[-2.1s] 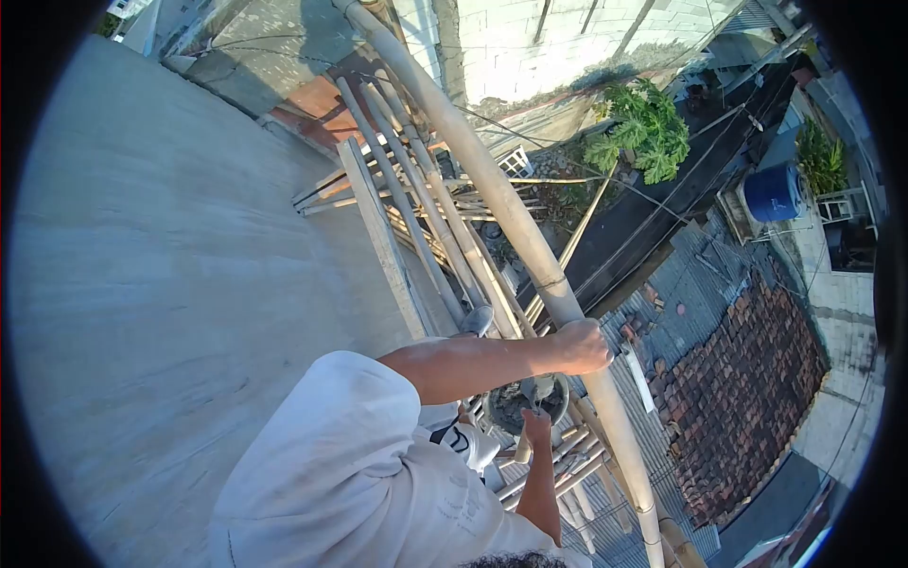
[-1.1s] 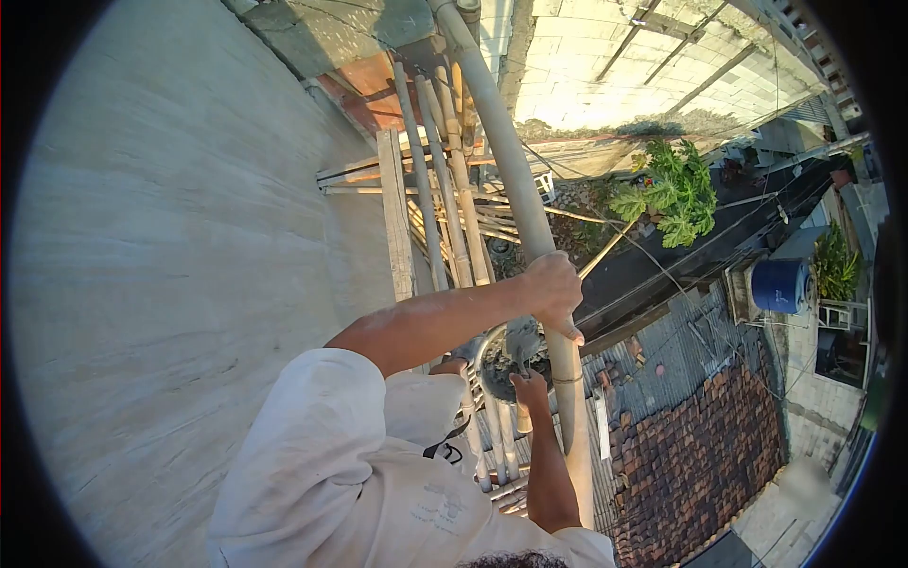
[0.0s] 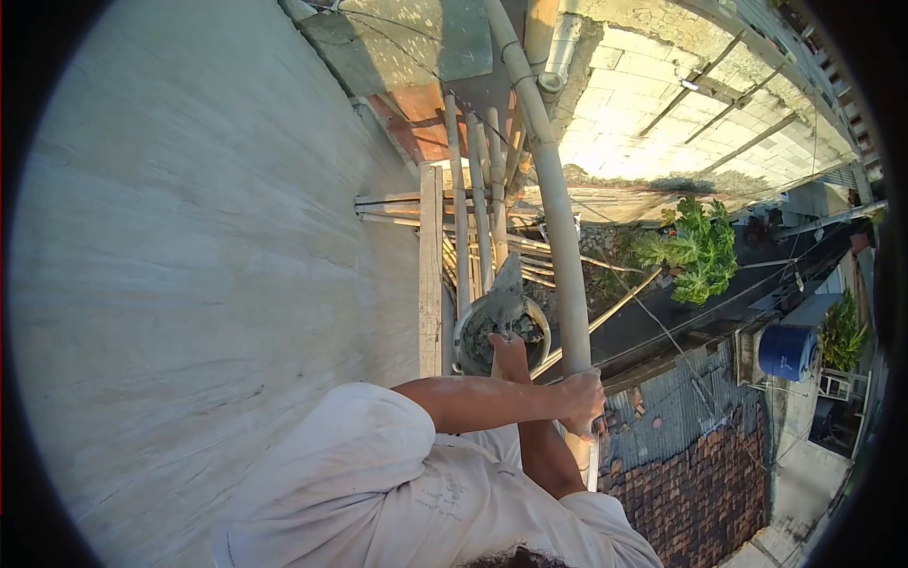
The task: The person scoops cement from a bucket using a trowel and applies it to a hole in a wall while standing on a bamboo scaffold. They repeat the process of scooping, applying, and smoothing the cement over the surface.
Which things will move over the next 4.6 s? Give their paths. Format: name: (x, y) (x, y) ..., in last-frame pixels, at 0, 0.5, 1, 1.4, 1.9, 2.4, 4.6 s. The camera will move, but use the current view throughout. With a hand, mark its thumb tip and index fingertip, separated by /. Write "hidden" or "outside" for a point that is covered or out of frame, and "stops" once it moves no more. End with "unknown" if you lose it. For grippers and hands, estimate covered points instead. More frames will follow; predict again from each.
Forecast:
round bucket of cement: (502, 337) (511, 326) (504, 320) (502, 308) (487, 273) (460, 194) (466, 153)
pointed trowel with wooden handle: (505, 310) (518, 297) (518, 292) (515, 279) (500, 238) (469, 149) (455, 143)
left hand: (590, 439)/(575, 409) (592, 432)/(578, 409) (592, 428)/(581, 410) (594, 381)/(582, 358) (585, 296)/(569, 275) (445, 126)/(455, 113) (176, 118)/(159, 97)
right hand: (492, 334)/(495, 335) (502, 321)/(505, 324) (505, 310)/(506, 317) (503, 302)/(506, 309) (489, 263)/(492, 273) (466, 188)/(468, 196) (456, 147)/(463, 151)

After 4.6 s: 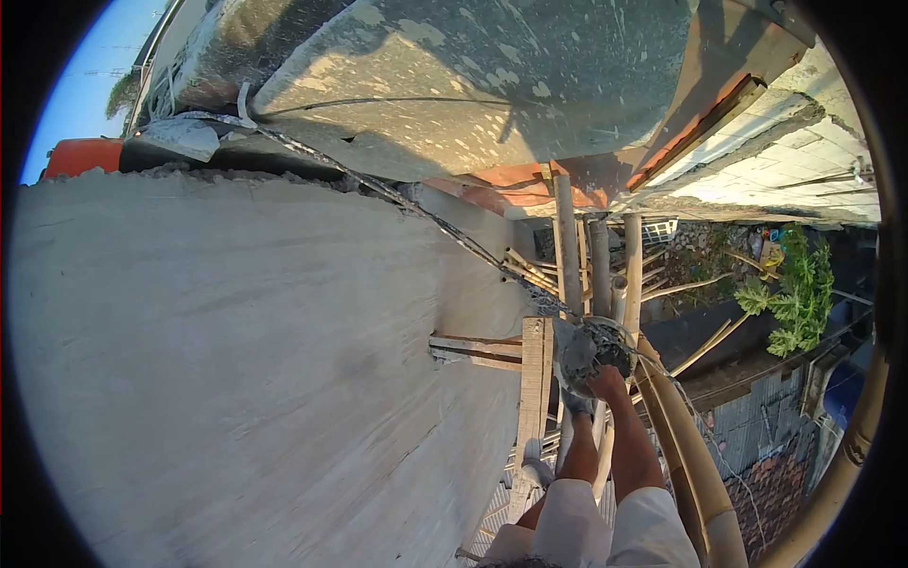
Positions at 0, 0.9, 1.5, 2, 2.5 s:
pointed trowel with wooden handle: (585, 358) (588, 360) hidden hidden (491, 506)

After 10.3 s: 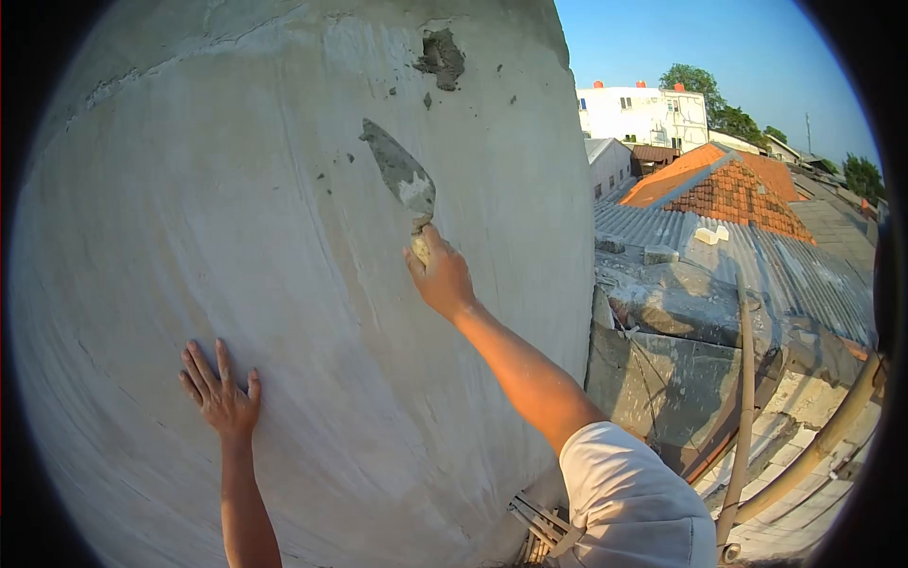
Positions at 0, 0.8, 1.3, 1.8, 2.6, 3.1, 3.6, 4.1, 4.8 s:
pointed trowel with wooden handle: (410, 196) (434, 59) (421, 53) (416, 48) (528, 87) (434, 156) (440, 119) (396, 84) (462, 127)
right hand: (414, 239)/(429, 215) (406, 37)/(396, 38) (381, 34)/(377, 37) (384, 30)/(376, 34) (476, 111)/(505, 106) (424, 149)/(409, 152) (436, 108)/(418, 109) (403, 76)/(380, 79) (439, 133)/(435, 138)

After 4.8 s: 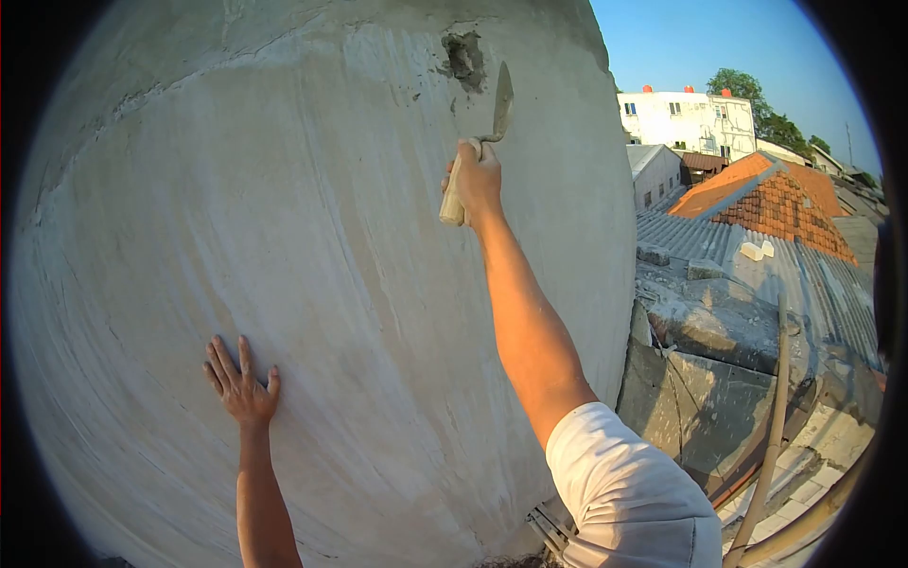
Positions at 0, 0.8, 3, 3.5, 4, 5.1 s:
pointed trowel with wooden handle: (487, 135) (422, 79) hidden hidden (631, 532) (436, 150)
right hand: (462, 142)/(460, 146) (427, 66)/(404, 72) unknown

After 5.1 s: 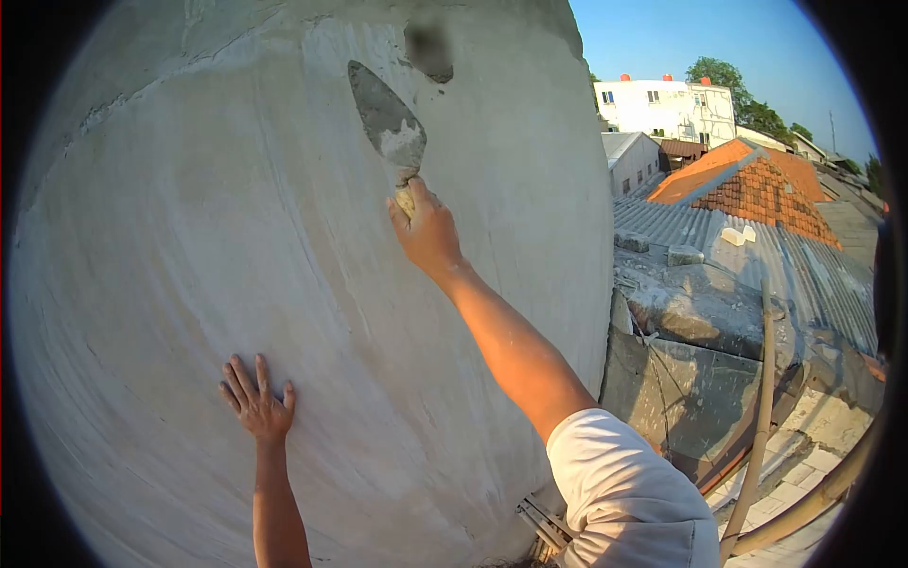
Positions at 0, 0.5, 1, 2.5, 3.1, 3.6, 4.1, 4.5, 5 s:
pointed trowel with wooden handle: (396, 145) (435, 111) (389, 45) (419, 91) (519, 52) (455, 99) (419, 69) (353, 56) (469, 64)
right hand: (393, 195)/(411, 177) (431, 102)/(416, 108) (373, 30)/(359, 42) (419, 78)/(399, 82) (476, 53)/(477, 50) (435, 102)/(425, 110) (415, 54)/(397, 60) (362, 45)/(340, 54) (422, 83)/(442, 81)

